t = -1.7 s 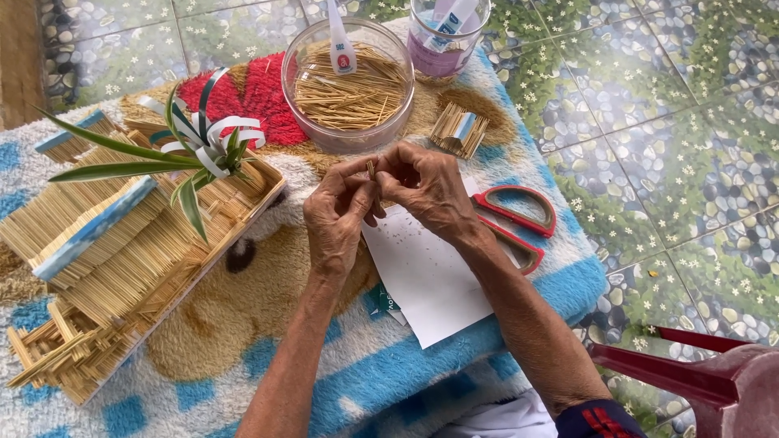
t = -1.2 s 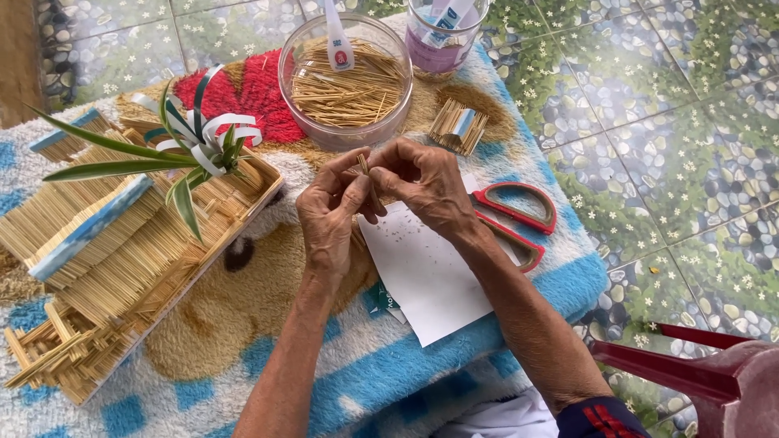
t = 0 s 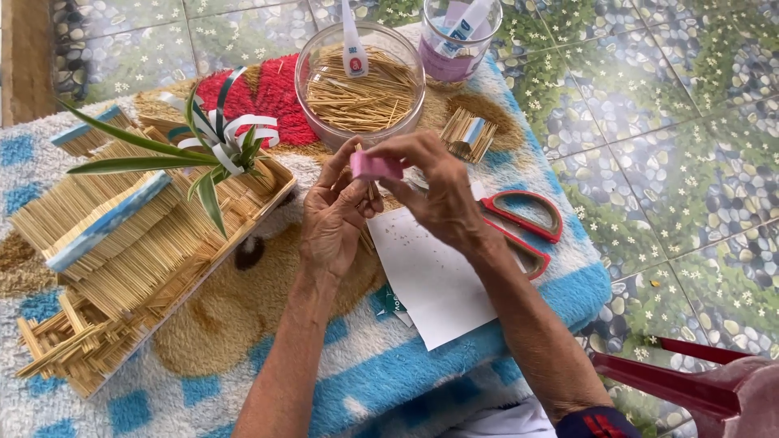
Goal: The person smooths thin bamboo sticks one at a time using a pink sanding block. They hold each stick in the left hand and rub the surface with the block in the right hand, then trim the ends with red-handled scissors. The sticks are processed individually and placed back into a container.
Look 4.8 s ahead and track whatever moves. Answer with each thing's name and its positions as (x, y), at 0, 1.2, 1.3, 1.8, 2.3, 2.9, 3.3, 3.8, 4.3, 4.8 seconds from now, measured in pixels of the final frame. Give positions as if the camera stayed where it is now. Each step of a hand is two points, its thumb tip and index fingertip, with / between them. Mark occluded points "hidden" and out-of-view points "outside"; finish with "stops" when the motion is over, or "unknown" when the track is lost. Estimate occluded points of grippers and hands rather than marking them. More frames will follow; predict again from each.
thin bamboo stick: (369, 185) (364, 181) (366, 182) (366, 187) (381, 181) (390, 179) (392, 178) (393, 177) (393, 182) (388, 186)
left hand: (365, 178)/(353, 137) (358, 180)/(350, 137) (359, 177)/(351, 134) (360, 180)/(348, 136) (378, 189)/(371, 146) (392, 189)/(383, 149) (392, 184)/(391, 149) (396, 189)/(386, 149) (392, 191)/(388, 149) (386, 193)/(381, 146)
right hand: (381, 177)/(374, 153) (383, 172)/(371, 154) (385, 173)/(373, 158) (377, 179)/(369, 161) (374, 176)/(375, 168) (382, 173)/(387, 173) (393, 177)/(395, 175) (395, 178)/(393, 177) stops

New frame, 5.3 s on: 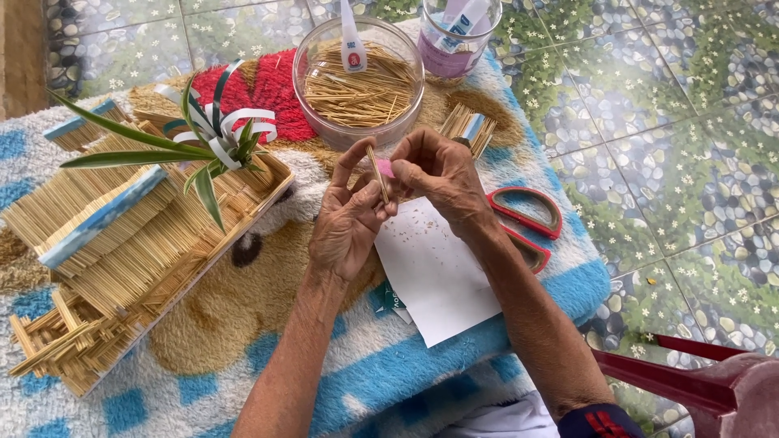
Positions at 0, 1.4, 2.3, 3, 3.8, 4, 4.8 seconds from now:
thin bamboo stick: (379, 176) (384, 174) (380, 173) (387, 175) (380, 171) (384, 173) (398, 180)
left hand: (378, 185)/(369, 139) (390, 183)/(378, 145) (381, 181)/(369, 140) (389, 186)/(385, 147) (385, 180)/(370, 141) (389, 180)/(378, 142) (401, 187)/(384, 140)
right hand: (384, 166)/(388, 163) (385, 179)/(389, 179) (386, 171)/(384, 175) (393, 181)/(396, 180) (376, 176)/(377, 176) (386, 176)/(386, 176) (396, 149)/(392, 143)

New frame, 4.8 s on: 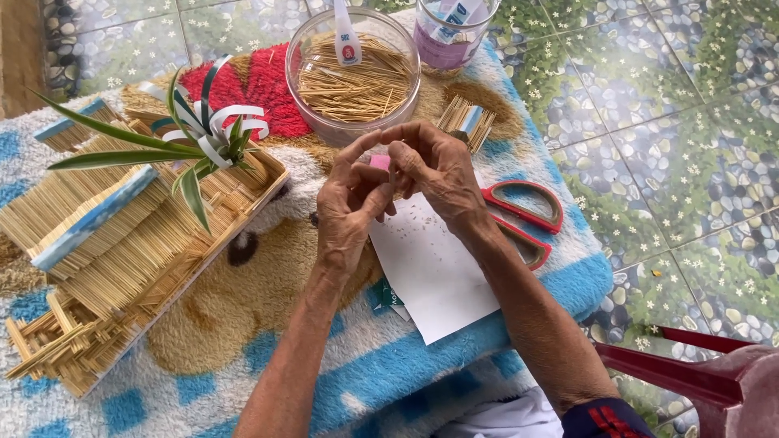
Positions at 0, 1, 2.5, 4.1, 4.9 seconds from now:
thin bamboo stick: (392, 176) (381, 162) (372, 162) (399, 145) (344, 158)
left hand: (395, 183)/(377, 135) (361, 165)/(368, 157) (372, 171)/(370, 165) (397, 156)/(396, 147) (346, 168)/(343, 161)

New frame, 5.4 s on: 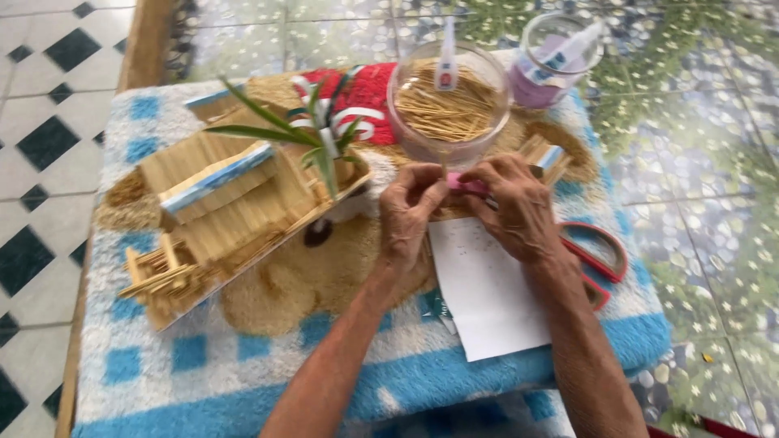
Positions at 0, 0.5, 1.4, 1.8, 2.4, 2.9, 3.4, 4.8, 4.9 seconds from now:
thin bamboo stick: (443, 174) (446, 177) (445, 185) (447, 191) (448, 199) (442, 188) (440, 189) (466, 197) (463, 193)
pink sanding block: (466, 184) (501, 172) (484, 176) (480, 179) (472, 185) (485, 178) (487, 181) stops
left hand: (447, 180)/(444, 171) (449, 190)/(440, 158) (445, 196)/(441, 160) (444, 196)/(441, 160) (448, 198)/(440, 160) (442, 196)/(436, 161) (440, 198)/(435, 161) (469, 207)/(468, 173) (465, 202)/(460, 168)
right hand: (464, 197)/(462, 180) (483, 181)/(491, 161) (474, 188)/(472, 166) (471, 188)/(469, 166) (457, 197)/(456, 170) (473, 190)/(471, 168) (472, 194)/(469, 171) (471, 199)/(475, 198) (472, 198)/(475, 196)

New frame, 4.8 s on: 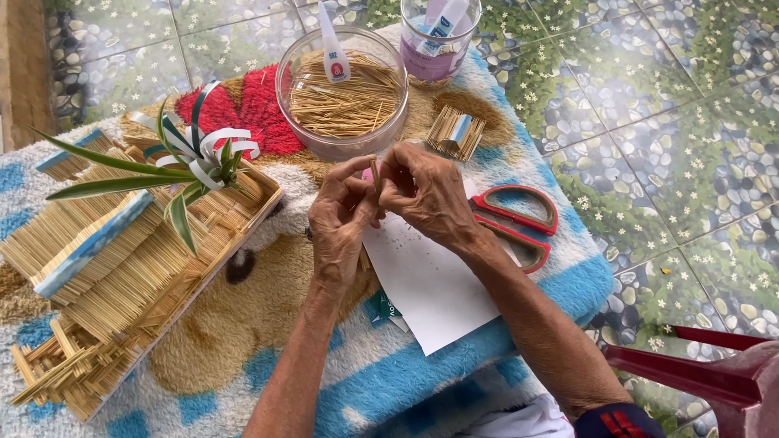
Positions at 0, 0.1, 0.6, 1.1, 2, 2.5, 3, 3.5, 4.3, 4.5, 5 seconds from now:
thin bamboo stick: (375, 181) (371, 178) (362, 176) (345, 173) (365, 184) (339, 174) (349, 182) (369, 190) (353, 181) stops
pink sanding block: (368, 175) (368, 175) (368, 175) (368, 175) (367, 154) (353, 183) (356, 179) (368, 163) (367, 168) (367, 170) (377, 162)
left hand: (379, 191)/(369, 157) (374, 188)/(360, 153) (366, 188)/(350, 155) (346, 182)/(331, 142) (364, 190)/(353, 154) (340, 183)/(326, 149) (349, 186)/(337, 149) (370, 193)/(359, 158) (350, 185)/(339, 150) stops
right hand: (383, 181)/(386, 180) (383, 181)/(385, 178) (364, 182)/(369, 183) (385, 166)/(383, 153) (370, 173)/(367, 139) (360, 198)/(349, 169) (366, 195)/(357, 166) (375, 178)/(368, 149) (385, 159)/(364, 160) (385, 161)/(369, 158) (390, 161)/(391, 140)

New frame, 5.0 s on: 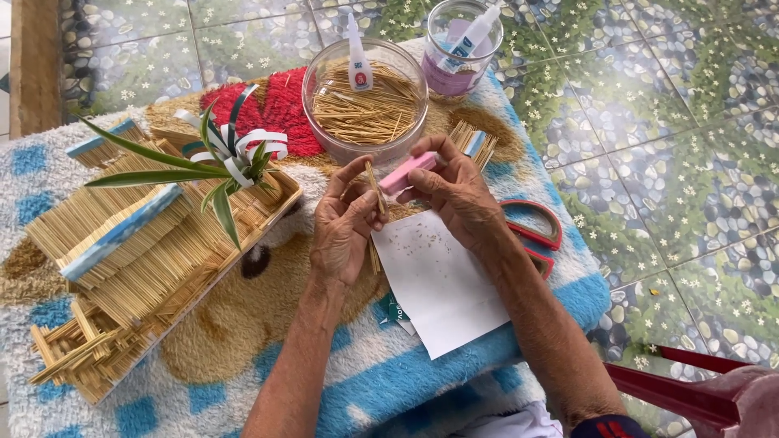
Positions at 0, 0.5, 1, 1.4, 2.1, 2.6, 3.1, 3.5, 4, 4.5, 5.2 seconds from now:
pink sanding block: (408, 173) (397, 192) (391, 168) (384, 180) (392, 174) (377, 188) (391, 168) (378, 183) (378, 180) (380, 182) (391, 176)
right hand: (413, 171)/(414, 151) (396, 176)/(400, 183) (393, 183)/(394, 154) (390, 192)/(381, 169) (389, 187)/(389, 162) (379, 197)/(384, 170) (393, 177)/(391, 159) (383, 191)/(374, 180) (381, 191)/(372, 178) (384, 192)/(375, 179) (395, 185)/(385, 170)

